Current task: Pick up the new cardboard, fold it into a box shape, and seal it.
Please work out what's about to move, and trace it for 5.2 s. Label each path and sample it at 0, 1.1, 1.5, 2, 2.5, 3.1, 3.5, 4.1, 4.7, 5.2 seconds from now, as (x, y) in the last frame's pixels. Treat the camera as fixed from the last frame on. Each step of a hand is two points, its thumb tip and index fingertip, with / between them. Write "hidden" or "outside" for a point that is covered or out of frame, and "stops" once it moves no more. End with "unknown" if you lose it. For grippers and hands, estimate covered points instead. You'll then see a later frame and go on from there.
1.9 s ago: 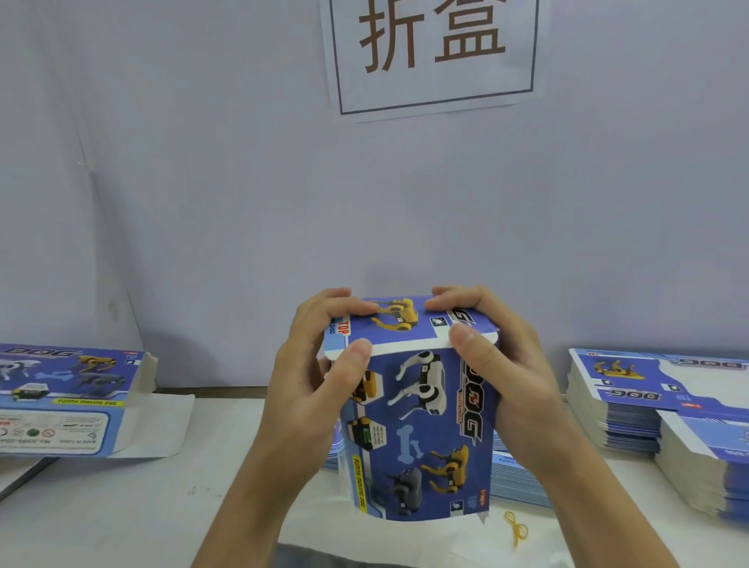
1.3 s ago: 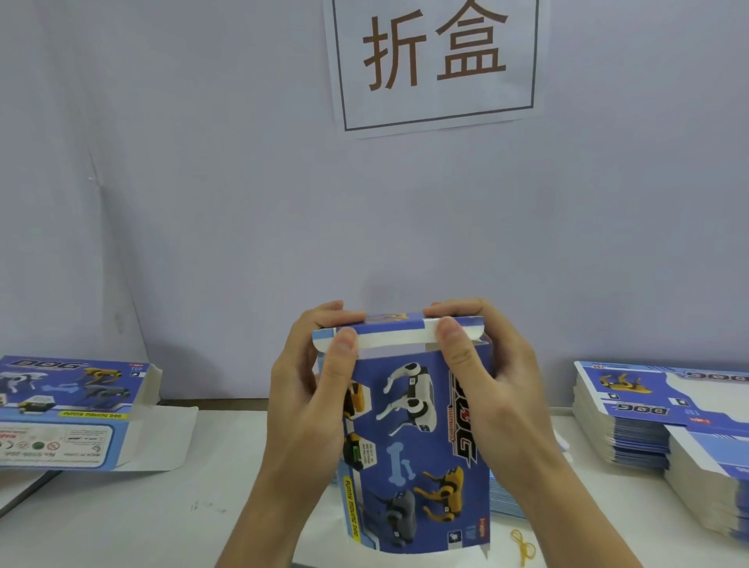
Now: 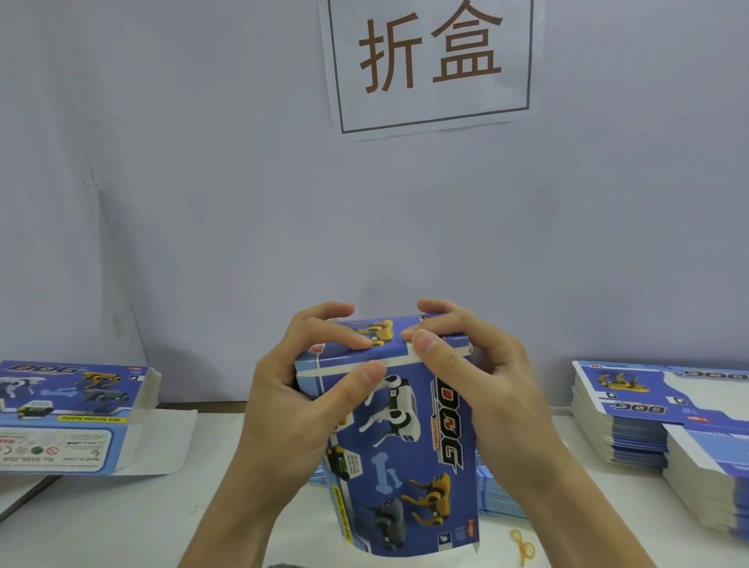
blue robot dog toy box: (400, 431) (368, 383) (271, 349) (445, 317) (410, 473) (419, 484) (421, 480) (418, 471) stops
left hand: (384, 360)/(368, 342) (334, 329)/(311, 298) (174, 348)/(166, 381) (391, 368)/(372, 373) (362, 353)/(335, 331) (353, 379)/(373, 392) (349, 370)/(371, 367) (372, 390)/(371, 371) (385, 390)/(378, 378) (382, 395)/(372, 378)
right hand: (426, 340)/(415, 344) (423, 334)/(431, 298) (443, 336)/(430, 355) (488, 319)/(497, 302) (415, 380)/(444, 310) (432, 380)/(430, 405) (454, 380)/(431, 379) (423, 368)/(428, 376) (434, 376)/(426, 382) (431, 373)/(425, 374)

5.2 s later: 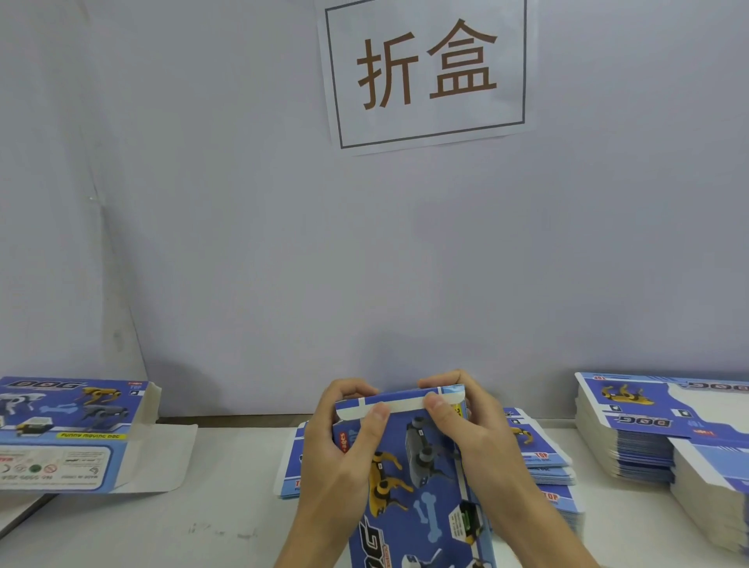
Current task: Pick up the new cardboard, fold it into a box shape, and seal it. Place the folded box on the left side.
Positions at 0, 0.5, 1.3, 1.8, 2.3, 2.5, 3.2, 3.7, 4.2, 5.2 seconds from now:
blue robot dog toy box: (414, 486) (425, 451) (7, 321) hidden hidden hidden hidden hidden hidden hidden
blue robot dog toy box: (527, 436) (527, 436) (527, 436) (412, 436) (419, 412) (406, 381) (420, 397) (430, 402) (358, 358) (405, 447)
left hand: (382, 411)/(371, 393) (424, 471)/(377, 379) (271, 388)/(275, 369) (377, 458)/(377, 430) (357, 414)/(363, 417) (347, 393)/(351, 413) (368, 374)/(333, 336) (466, 442)/(438, 357) (404, 359)/(330, 324) (378, 346)/(319, 288)
right hand: (430, 389)/(425, 389) (486, 362)/(495, 340) (517, 405)/(503, 392) (482, 422)/(465, 426) (454, 419)/(434, 432) (454, 373)/(434, 399) (462, 384)/(485, 320) (443, 385)/(449, 319) (403, 352)/(409, 290) (417, 369)/(461, 275)

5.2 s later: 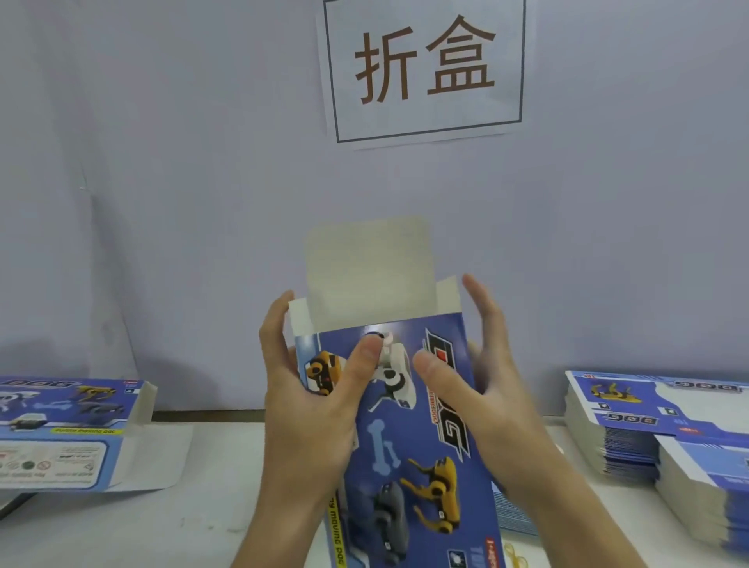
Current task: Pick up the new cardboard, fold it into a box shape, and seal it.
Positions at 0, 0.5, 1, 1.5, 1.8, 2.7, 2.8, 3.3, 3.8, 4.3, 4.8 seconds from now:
blue robot dog toy box: (398, 439) (407, 448) (404, 452) (405, 448) (411, 450) (400, 451) (399, 452) (393, 450) (397, 446) (408, 445) (404, 444)
left hand: (372, 340)/(314, 282) (374, 337)/(361, 344) (331, 351)/(318, 291) (345, 360)/(354, 339) (373, 382)/(378, 359) (369, 366)/(365, 351) (362, 374)/(363, 359) (358, 371)/(350, 370) (350, 361)/(356, 367) (381, 364)/(388, 354) (370, 370)/(380, 355)
right hand: (410, 363)/(455, 271) (433, 333)/(418, 321) (445, 350)/(424, 310) (444, 364)/(421, 341) (466, 387)/(429, 355) (441, 356)/(424, 353) (437, 357)/(424, 351) (413, 348)/(417, 359) (429, 378)/(417, 332) (447, 364)/(439, 362) (438, 363)/(424, 357)

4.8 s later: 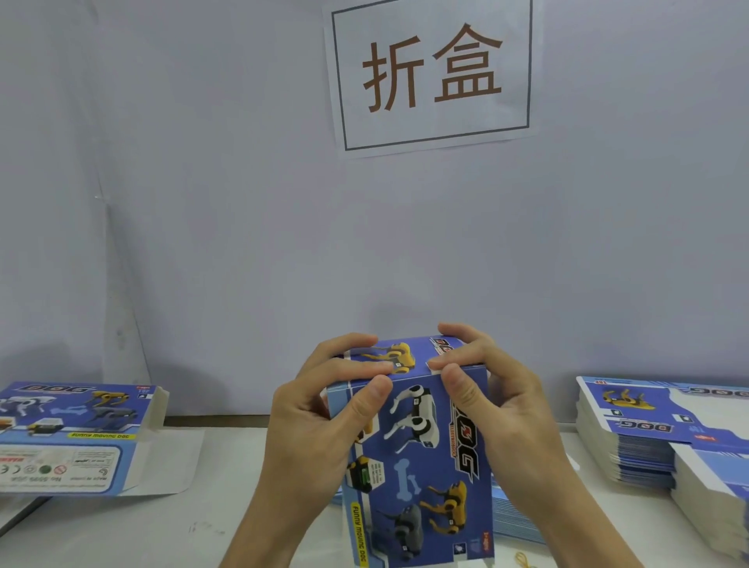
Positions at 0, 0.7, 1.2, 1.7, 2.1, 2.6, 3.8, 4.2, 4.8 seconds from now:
blue robot dog toy box: (415, 451) (348, 340) (408, 441) (407, 464) (409, 488) (400, 487) (396, 479) (396, 482) (444, 449)
left hand: (381, 377)/(391, 362) (264, 369)/(289, 375) (373, 372)/(340, 342) (386, 386)/(364, 349) (357, 387)/(369, 390) (332, 387)/(352, 402) (343, 397)/(360, 396) (357, 400)/(342, 360) (360, 451)/(375, 414)
right hand: (448, 370)/(434, 364) (367, 381)/(376, 381) (429, 427)/(451, 338) (422, 400)/(436, 344) (433, 400)/(427, 400) (442, 385)/(418, 415) (422, 384)/(416, 404) (409, 414)/(437, 350) (589, 388)/(546, 363)

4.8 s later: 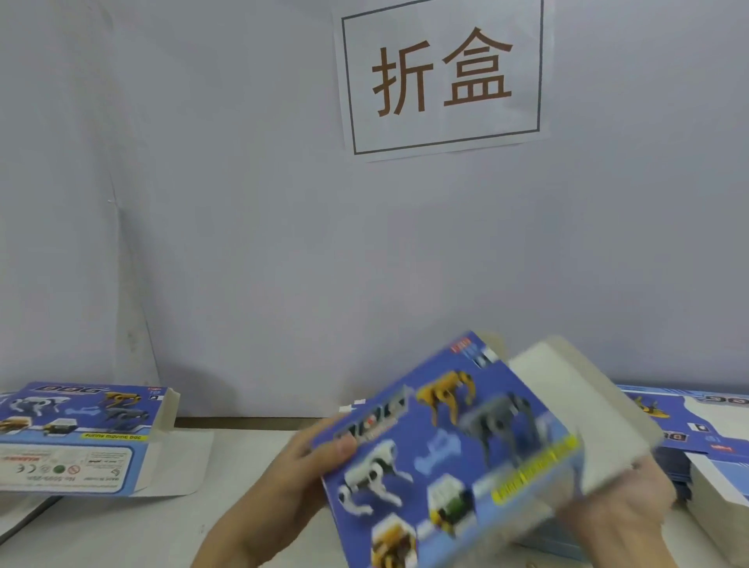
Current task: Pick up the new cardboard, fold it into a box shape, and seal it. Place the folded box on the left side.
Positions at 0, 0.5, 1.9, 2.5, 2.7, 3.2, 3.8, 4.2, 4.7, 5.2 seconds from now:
blue robot dog toy box: (456, 457) (27, 340) (31, 407) stops
blue robot dog toy box: (536, 454) (536, 454) (438, 404) (380, 387) (369, 369) (446, 358) (449, 442) (435, 461) (416, 461) (429, 480)
left hand: (370, 456)/(384, 419) (404, 482)/(396, 435) (399, 413)/(367, 369) (378, 369)/(345, 355) (385, 363)/(347, 347) (383, 350)/(368, 310) (462, 399)/(390, 327) (421, 377)/(348, 300) (400, 362)/(368, 324) (355, 340)/(380, 355)
right hand: (602, 396)/(558, 369) (547, 413)/(523, 397) (461, 385)/(478, 339) (443, 374)/(476, 308) (385, 386)/(407, 310) (431, 388)/(459, 319) (480, 364)/(512, 294) (440, 378)/(490, 300) (437, 372)/(459, 315) (474, 331)/(430, 340)

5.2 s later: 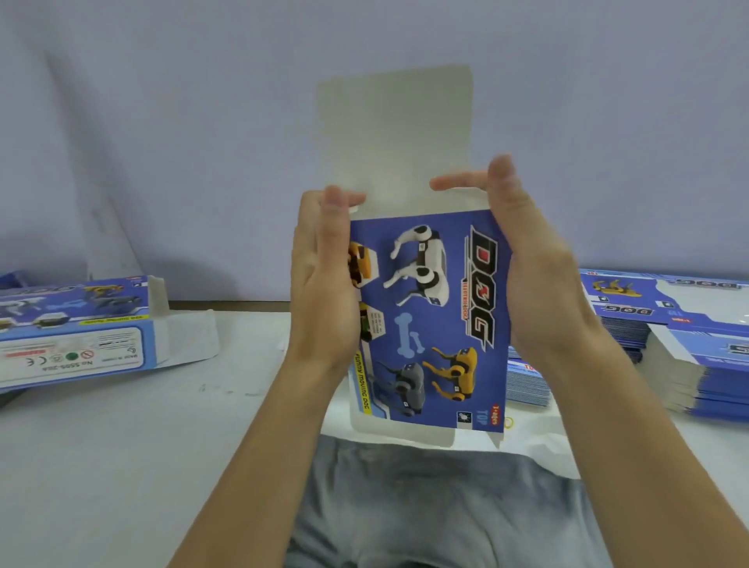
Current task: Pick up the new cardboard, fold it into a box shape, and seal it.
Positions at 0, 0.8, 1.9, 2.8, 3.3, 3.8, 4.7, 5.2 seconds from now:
blue robot dog toy box: (424, 319) (423, 315) (425, 307) stops
left hand: (349, 181)/(375, 207) (314, 181)/(362, 203) (385, 218)/(378, 206) (369, 199)/(371, 202) (374, 193)/(369, 200) (379, 216)/(380, 212) (399, 239)/(392, 206) (392, 206)/(392, 209)
right hand: (484, 172)/(431, 190) (526, 194)/(454, 204) (466, 204)/(458, 202) (471, 186)/(451, 203) (473, 171)/(452, 204) (467, 195)/(460, 216) (480, 171)/(454, 192) (467, 214)/(462, 226)

